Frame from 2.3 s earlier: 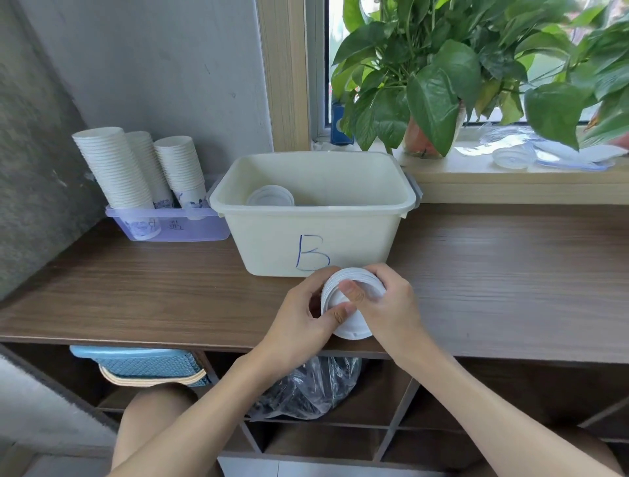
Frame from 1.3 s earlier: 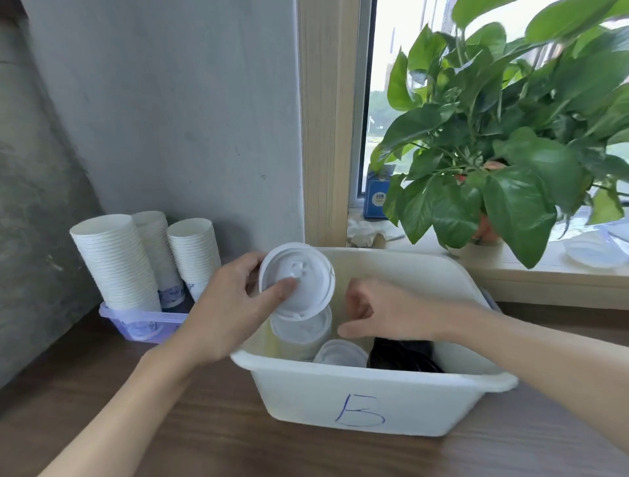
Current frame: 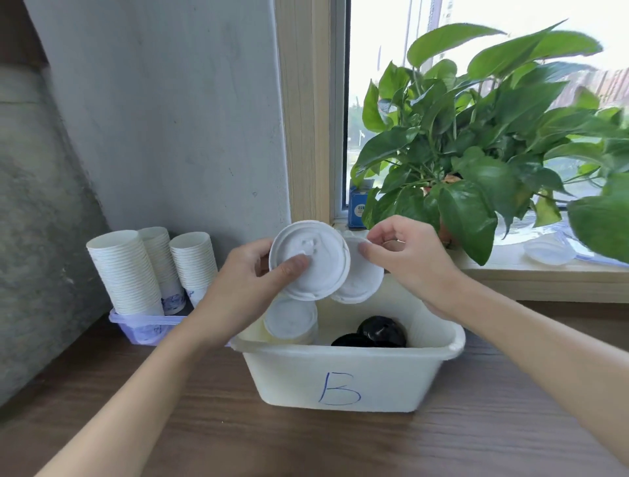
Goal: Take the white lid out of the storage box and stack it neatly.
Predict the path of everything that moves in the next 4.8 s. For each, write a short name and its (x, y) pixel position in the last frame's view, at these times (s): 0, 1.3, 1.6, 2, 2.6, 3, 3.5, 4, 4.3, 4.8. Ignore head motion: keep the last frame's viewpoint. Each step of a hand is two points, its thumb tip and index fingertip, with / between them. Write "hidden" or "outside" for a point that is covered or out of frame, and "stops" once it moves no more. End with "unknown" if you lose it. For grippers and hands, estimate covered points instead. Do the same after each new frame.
stack of white cup lids: (309, 260) (383, 476) (381, 473) (379, 473) outside outside outside (372, 476) (372, 470) (364, 466)
left hand: (305, 256)/(310, 256) outside/(356, 400) outside/(362, 407) outside/(367, 420) outside/(364, 414) outside/(363, 408) outside/(368, 421) (377, 474)/(358, 407) (379, 468)/(357, 408) (364, 467)/(357, 409)
right hand: (360, 244)/(366, 241) (363, 463)/(377, 409) (361, 465)/(371, 408) (363, 463)/(366, 414) outside/(376, 412) outside/(370, 421) (356, 462)/(364, 426) outside/(344, 420) (356, 465)/(355, 406) (346, 439)/(351, 412)

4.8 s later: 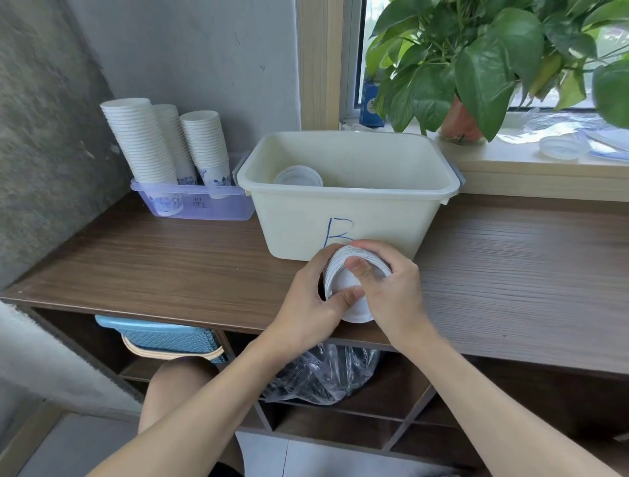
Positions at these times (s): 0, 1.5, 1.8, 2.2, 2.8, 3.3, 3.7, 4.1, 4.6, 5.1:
stack of white cup lids: (356, 284) (356, 279) (354, 279) (354, 280) (348, 277) (355, 278) (352, 270) (354, 271) (359, 271) (359, 275)
left hand: (356, 289)/(353, 250) (355, 272)/(343, 242) (345, 283)/(343, 249) (344, 282)/(346, 245) (341, 263)/(341, 240) (349, 264)/(344, 239) (340, 264)/(339, 240) (340, 268)/(341, 241) (354, 269)/(342, 234) (353, 281)/(339, 238)
right hand: (341, 256)/(347, 245) (352, 264)/(358, 238) (348, 265)/(356, 242) (341, 277)/(354, 244) (353, 263)/(357, 245) (354, 260)/(358, 244) (362, 259)/(357, 242) (358, 262)/(358, 238) (354, 262)/(367, 238) (353, 262)/(365, 233)

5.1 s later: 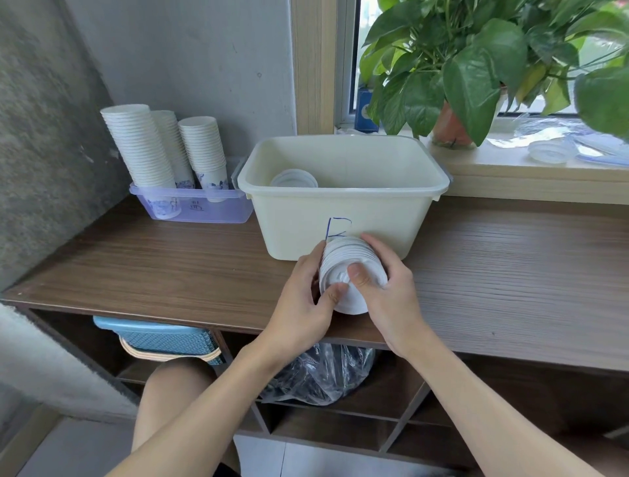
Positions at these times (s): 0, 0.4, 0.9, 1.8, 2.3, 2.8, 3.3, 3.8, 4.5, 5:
stack of white cup lids: (352, 275) (363, 270) (337, 275) (341, 275) (309, 166) (273, 125) (280, 137) (282, 138) stops
white cup lid: hidden hidden hidden hidden hidden hidden (322, 224) (322, 224) (326, 223) (342, 189)
black cup lid: hidden hidden hidden hidden hidden (346, 205) (338, 203) (336, 190) stops
left hand: (346, 281)/(332, 239) (348, 280)/(339, 247) (318, 263)/(315, 238) (326, 257)/(331, 244) (319, 162)/(311, 120) (280, 117)/(275, 91) (288, 134)/(281, 103) (293, 137)/(284, 106) (293, 143)/(284, 111) (294, 136)/(284, 108)
right hand: (346, 263)/(358, 234) (362, 248)/(366, 238) (344, 263)/(348, 238) (349, 260)/(349, 243) (337, 151)/(329, 126) (320, 181)/(326, 176) (347, 186)/(337, 179) (327, 214)/(323, 214) (323, 220)/(323, 221) (345, 176)/(347, 172)

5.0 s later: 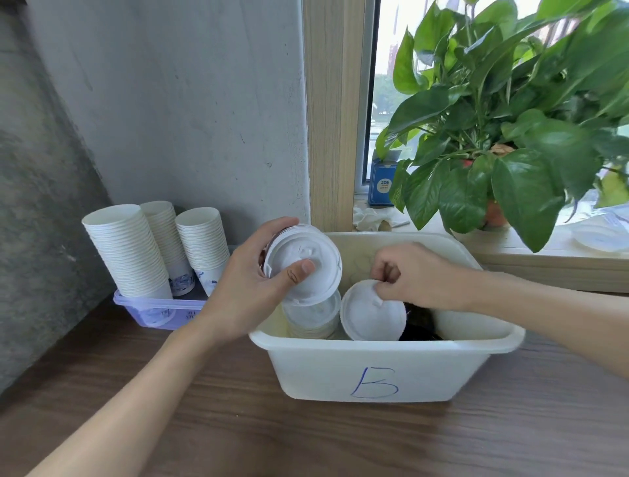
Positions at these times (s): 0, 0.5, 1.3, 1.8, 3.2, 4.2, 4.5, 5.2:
stack of white cup lids: (303, 265) (337, 267) outside outside outside outside outside outside
white cup lid: (374, 312) (411, 273) outside hidden hidden hidden hidden hidden
left hand: (316, 261)/(301, 220) (355, 262)/(342, 222) outside/(453, 440) outside/(402, 420) outside/(383, 414) outside/(378, 403) outside/(382, 409) outside/(394, 402)
right hand: (374, 289)/(378, 287) (425, 241)/(439, 242) (519, 449)/(516, 427) outside/(423, 424) (416, 467)/(398, 412) (414, 469)/(393, 419) (413, 459)/(394, 429) outside/(408, 422)

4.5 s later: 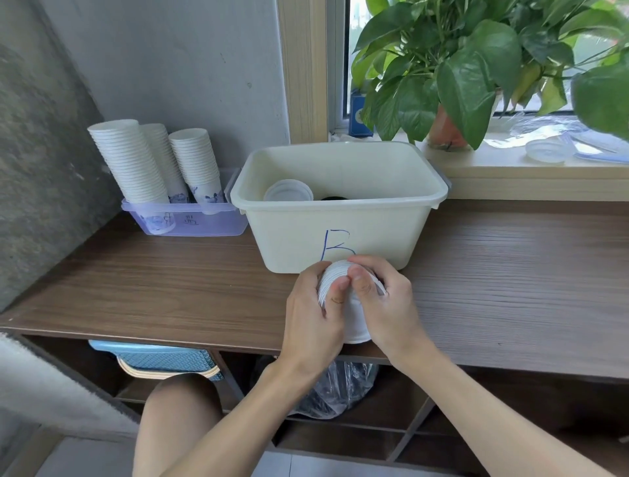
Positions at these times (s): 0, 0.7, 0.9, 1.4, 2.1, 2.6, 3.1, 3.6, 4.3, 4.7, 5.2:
stack of white cup lids: (351, 301) (362, 301) (365, 298) (369, 296) (359, 295) (366, 295) (362, 293) (365, 284) (369, 290) (366, 289) (366, 286)
left hand: (343, 273)/(340, 262) (376, 297)/(348, 255) (365, 292)/(349, 256) (366, 307)/(351, 258) (361, 294)/(342, 256) (368, 302)/(351, 261) (360, 300)/(347, 262) (358, 289)/(345, 255) (365, 290)/(355, 258) (357, 290)/(352, 261) (371, 296)/(352, 255)
right hand: (351, 269)/(344, 264) (357, 277)/(354, 257) (361, 273)/(355, 251) (361, 270)/(356, 256) (344, 289)/(355, 257) (357, 286)/(365, 257) (350, 274)/(351, 252) (361, 261)/(357, 247) (362, 265)/(356, 251) (368, 257)/(358, 251) (367, 254)/(360, 251)

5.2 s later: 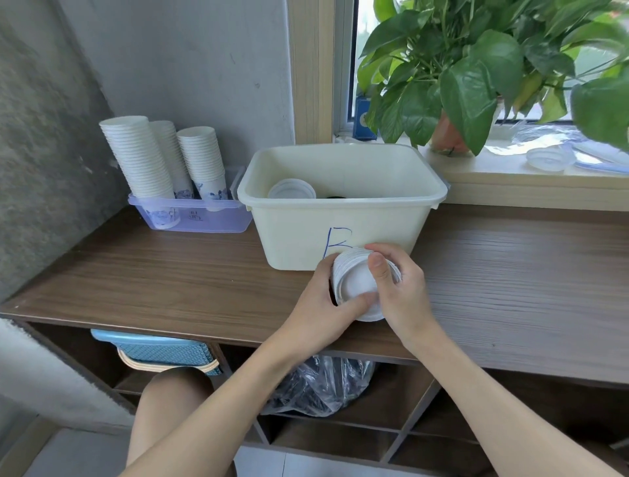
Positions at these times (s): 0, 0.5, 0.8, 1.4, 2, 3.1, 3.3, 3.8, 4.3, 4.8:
stack of white cup lids: (366, 284) (367, 285) (369, 283) (367, 273) (323, 90) (335, 168) (331, 176) (312, 198) (312, 210) (307, 210)
left hand: (370, 295)/(352, 254) (363, 287)/(356, 248) (356, 290)/(358, 257) (357, 277)/(358, 244) (317, 101)/(321, 103) (293, 216)/(327, 174) (296, 202)/(315, 177) (298, 196)/(304, 171) (297, 197)/(305, 179) (299, 197)/(307, 177)
right hand: (367, 253)/(360, 250) (360, 271)/(364, 243) (361, 269)/(360, 245) (360, 254)/(358, 231) (316, 142)/(334, 25) (338, 199)/(335, 148) (337, 205)/(331, 155) (325, 225)/(319, 182) (327, 224)/(310, 200) (320, 215)/(312, 199)

